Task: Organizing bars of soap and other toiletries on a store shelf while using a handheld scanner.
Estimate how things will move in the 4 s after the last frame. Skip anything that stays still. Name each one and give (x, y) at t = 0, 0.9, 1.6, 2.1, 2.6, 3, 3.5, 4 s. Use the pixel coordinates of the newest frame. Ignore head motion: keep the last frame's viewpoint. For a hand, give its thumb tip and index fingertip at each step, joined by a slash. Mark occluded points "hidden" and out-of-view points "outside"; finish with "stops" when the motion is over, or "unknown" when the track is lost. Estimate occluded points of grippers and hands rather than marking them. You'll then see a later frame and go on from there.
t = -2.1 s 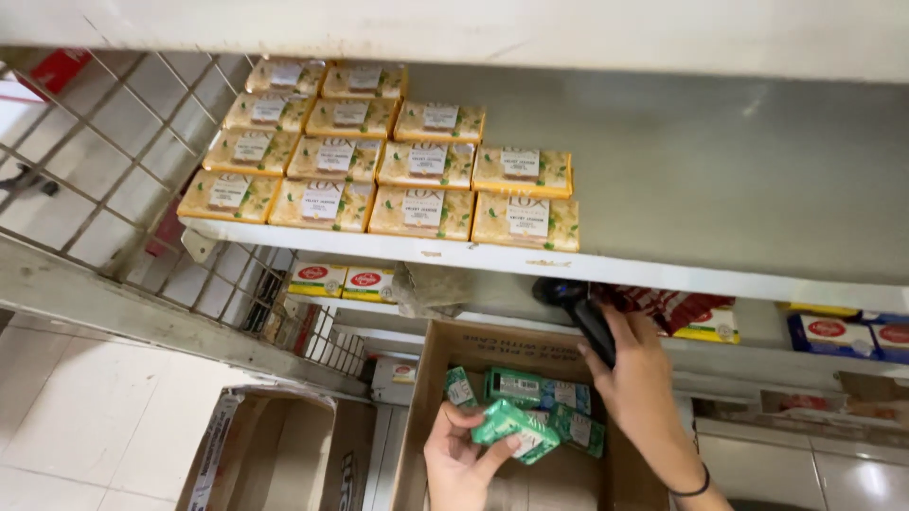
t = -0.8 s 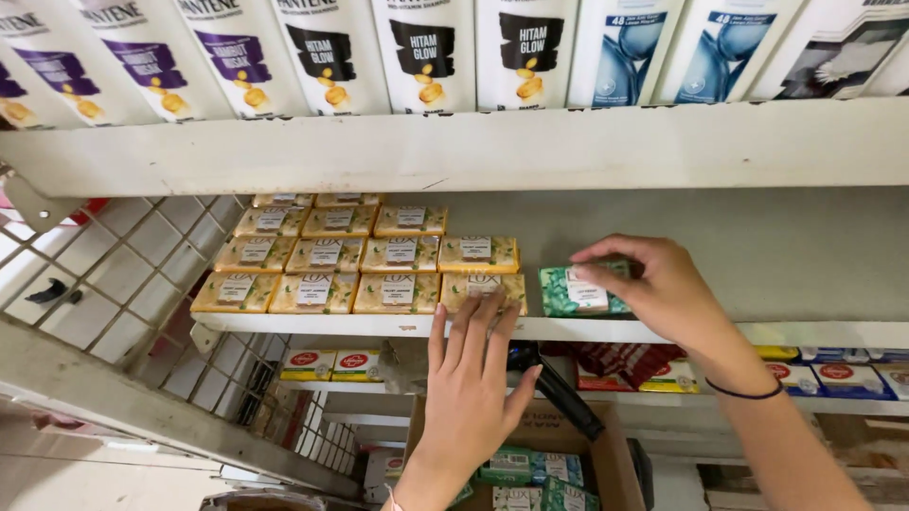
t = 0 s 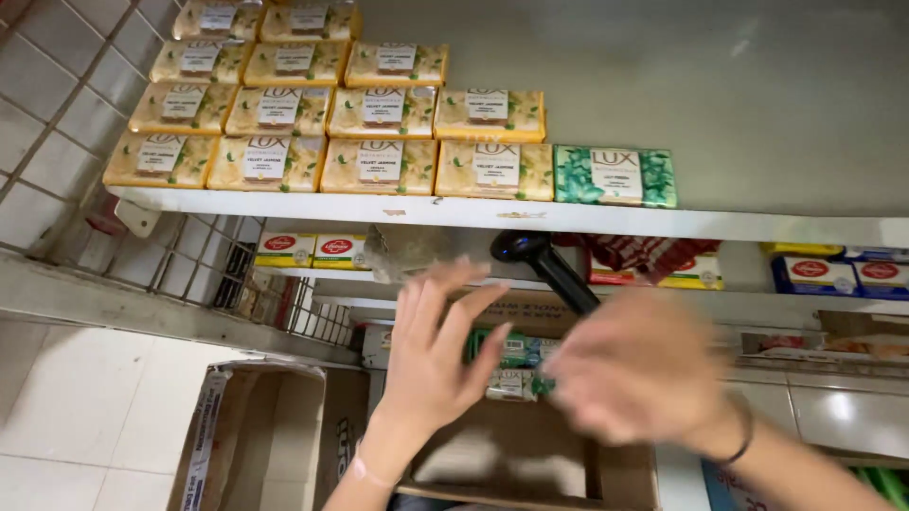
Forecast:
black handheld barcode scanner: (547, 265) (547, 265) (547, 265) (528, 260) (526, 397) (515, 261) (560, 284) (560, 284)
green Lux soap bar: hidden hidden (494, 380) (455, 391) (417, 371) (433, 364) (463, 348) (654, 122)
left hand: (500, 322)/(492, 279) (437, 345)/(440, 324) (498, 395)/(470, 335) (430, 376)/(488, 331) (393, 354)/(434, 315) (418, 361)/(408, 315) (457, 353)/(408, 350) (562, 309)/(551, 238)
right hand: (560, 399)/(558, 371) (489, 366)/(484, 350) (495, 375)/(496, 321) (533, 290)/(556, 241) (551, 434)/(526, 353) (522, 287)/(539, 238) (518, 307)/(520, 267) (686, 139)/(683, 84)

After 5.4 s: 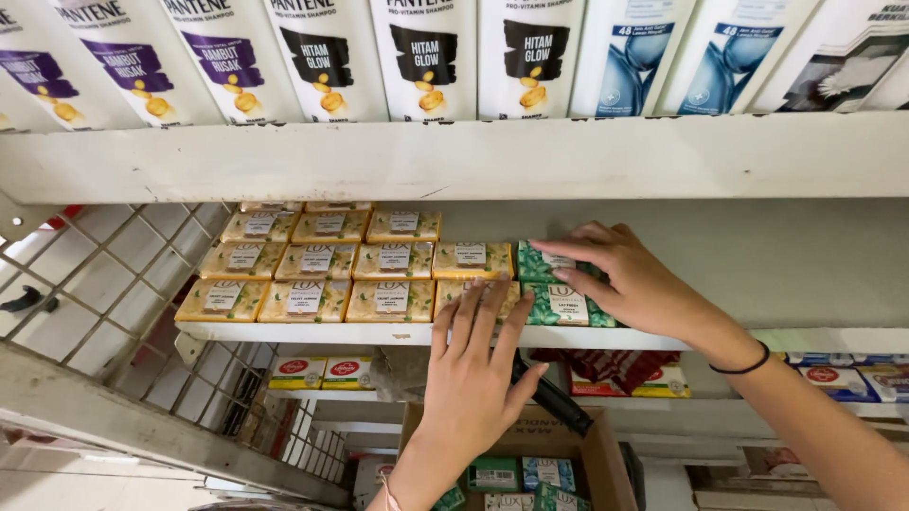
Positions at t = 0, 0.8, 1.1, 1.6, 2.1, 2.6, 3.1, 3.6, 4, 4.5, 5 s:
black handheld barcode scanner: (551, 397) (551, 397) (551, 397) (551, 397) (551, 397) (551, 397) (479, 382) (478, 495) (478, 448) (493, 375) (599, 435)
green Lux soap bar: (450, 498) (450, 498) (450, 498) (468, 492) (486, 487) (472, 467) (412, 499) (409, 497) (410, 490) (451, 479) (501, 454)
left hand: (543, 364)/(523, 295) (519, 407)/(502, 342) (441, 452)/(452, 434) (443, 449)/(450, 431) (442, 460)/(432, 424) (452, 471)/(466, 439) (377, 457)/(434, 459) (381, 464)/(436, 454) (385, 459)/(435, 455) (444, 481)/(429, 451) (504, 463)/(469, 440)
right hand: (562, 280)/(535, 245) (565, 307)/(558, 276) outside/(487, 509) (430, 484)/(430, 481) (499, 501)/(502, 472) (505, 430)/(510, 422) (494, 410)/(510, 348) outside/(511, 459) (524, 485)/(513, 412) (509, 392)/(522, 352) (537, 466)/(534, 418)

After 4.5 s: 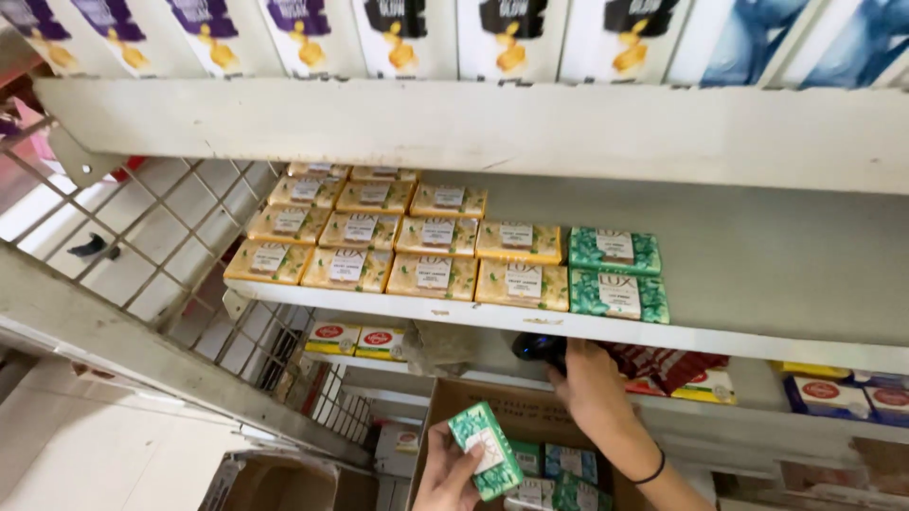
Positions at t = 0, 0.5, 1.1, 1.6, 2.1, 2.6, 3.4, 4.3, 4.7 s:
black handheld barcode scanner: (544, 351) (678, 421) (678, 421) (678, 421) (678, 421) (678, 421) (678, 421) (678, 421) (561, 356)
green Lux soap bar: (484, 450) (547, 431) (754, 331) (737, 300) (734, 300) (727, 304) stops
green Lux soap bar: (525, 457) (525, 457) (525, 457) (525, 457) (525, 457) hidden hidden (529, 467) (495, 464)
left hand: (477, 450)/(463, 421) (548, 440)/(512, 414) (716, 397)/(676, 360) (679, 381)/(678, 286) (672, 373)/(676, 281) (603, 423)/(612, 384) (513, 465)/(511, 438) (543, 504)/(509, 428) (500, 452)/(520, 422)
right hand: (551, 371)/(569, 333) (583, 447)/(584, 399) (762, 370)/(791, 290) (746, 286)/(717, 267) (740, 291)/(717, 270) (670, 425)/(667, 408) (506, 484)/(499, 473) (534, 478)/(535, 460) (555, 368)/(578, 330)

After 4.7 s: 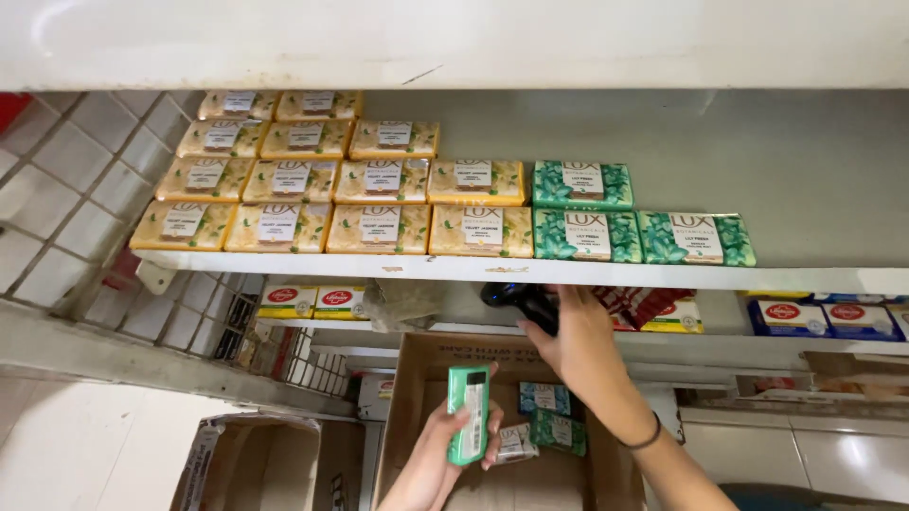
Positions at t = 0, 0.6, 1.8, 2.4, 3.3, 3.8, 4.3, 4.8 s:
black handheld barcode scanner: (525, 302) (527, 378) (532, 414) (524, 296) (578, 321) stops
green Lux soap bar: (467, 414) (446, 390) (447, 392) (460, 383) (609, 368) (716, 174) (697, 172) (689, 190)
left hand: (470, 404)/(491, 370) (424, 378)/(466, 379) (419, 375)/(472, 382) (453, 397)/(444, 356) (617, 405)/(571, 348) (721, 354)/(720, 245) (702, 341)/(723, 238) (556, 391)/(560, 339)
right hand: (524, 314)/(547, 273) (556, 417)/(539, 335) (563, 449)/(532, 377) (539, 318)/(555, 267) (667, 386)/(676, 350) (741, 148)/(712, 135) (706, 161)/(683, 151) (750, 271)/(726, 279)

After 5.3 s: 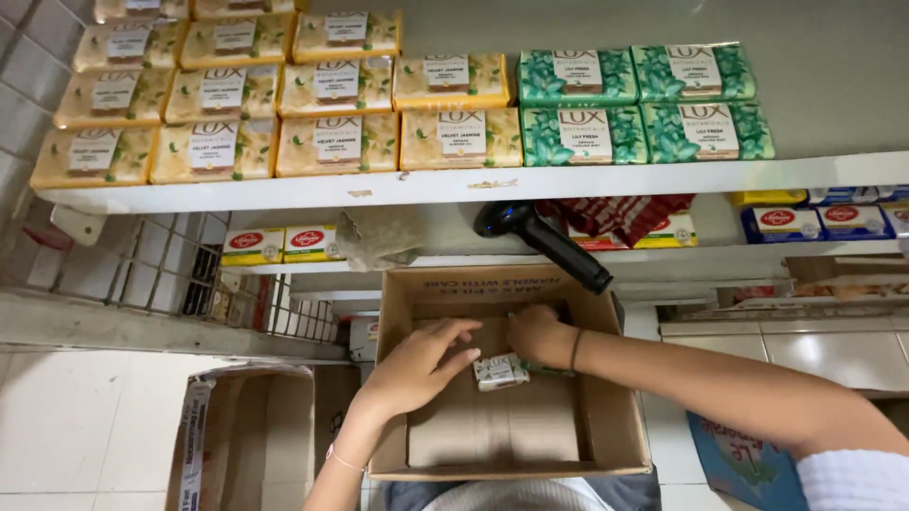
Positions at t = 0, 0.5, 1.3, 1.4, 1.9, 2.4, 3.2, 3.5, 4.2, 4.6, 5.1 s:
black handheld barcode scanner: (544, 240) (544, 240) (525, 231) (529, 235) (497, 256) (500, 383) (483, 237) (510, 233) stops
green Lux soap bar: (547, 368) (539, 370) (439, 367) (427, 362) (361, 376) (355, 382) (446, 350) (491, 345) outside outside outside
left hand: (474, 351)/(476, 322) (476, 359)/(471, 324) (464, 345)/(440, 302) (449, 338)/(431, 304) (379, 339)/(424, 316) (366, 340)/(424, 313) (443, 335)/(413, 308) (435, 306)/(431, 317) (631, 222)/(611, 93) (616, 217)/(592, 115) (615, 212)/(596, 111)
right hand: (525, 347)/(525, 342) (518, 381)/(511, 350) (538, 209)/(566, 160) (528, 225)/(554, 165) (519, 287)/(532, 245) (537, 416)/(528, 351) (487, 253)/(503, 214) (511, 336)/(499, 328) outside (597, 7)/outside (590, 14)/outside

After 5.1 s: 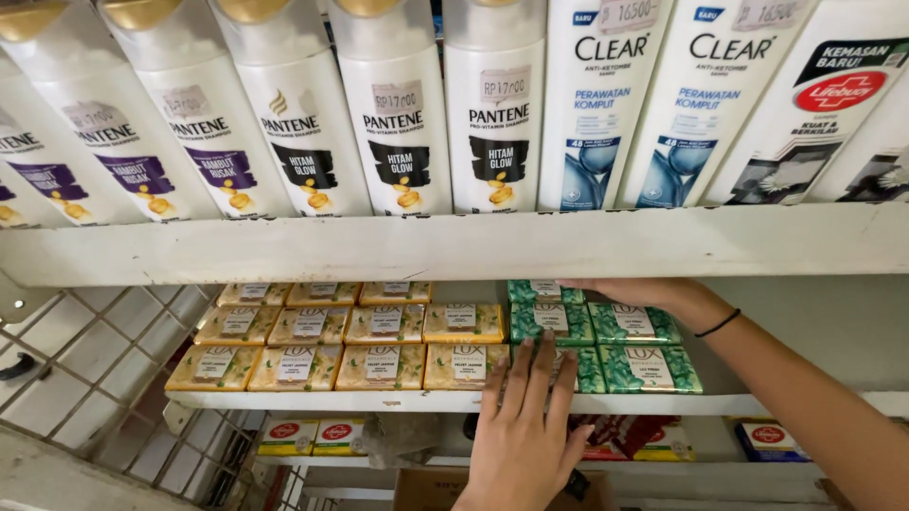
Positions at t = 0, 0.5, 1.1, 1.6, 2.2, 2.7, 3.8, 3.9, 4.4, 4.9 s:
green Lux soap bar: (544, 291) (536, 291) (512, 290) (487, 288) (487, 288) (487, 288) (487, 288) hidden hidden hidden
left hand: (591, 427)/(565, 354) (520, 426)/(488, 360) (393, 336)/(378, 299) (388, 335)/(376, 298) (384, 332)/(375, 295) (389, 335)/(379, 298) (387, 335)/(381, 297) (386, 338)/(381, 300) (388, 340)/(379, 303) (276, 283)/(273, 266)
right hand: (561, 281)/(560, 240) (546, 270)/(545, 243) (398, 262)/(391, 228) (356, 238)/(350, 206) (441, 297)/(434, 263) (427, 262)/(422, 225) (428, 271)/(425, 253) (427, 293)/(423, 281) (417, 255)/(417, 246) (379, 248)/(380, 233)

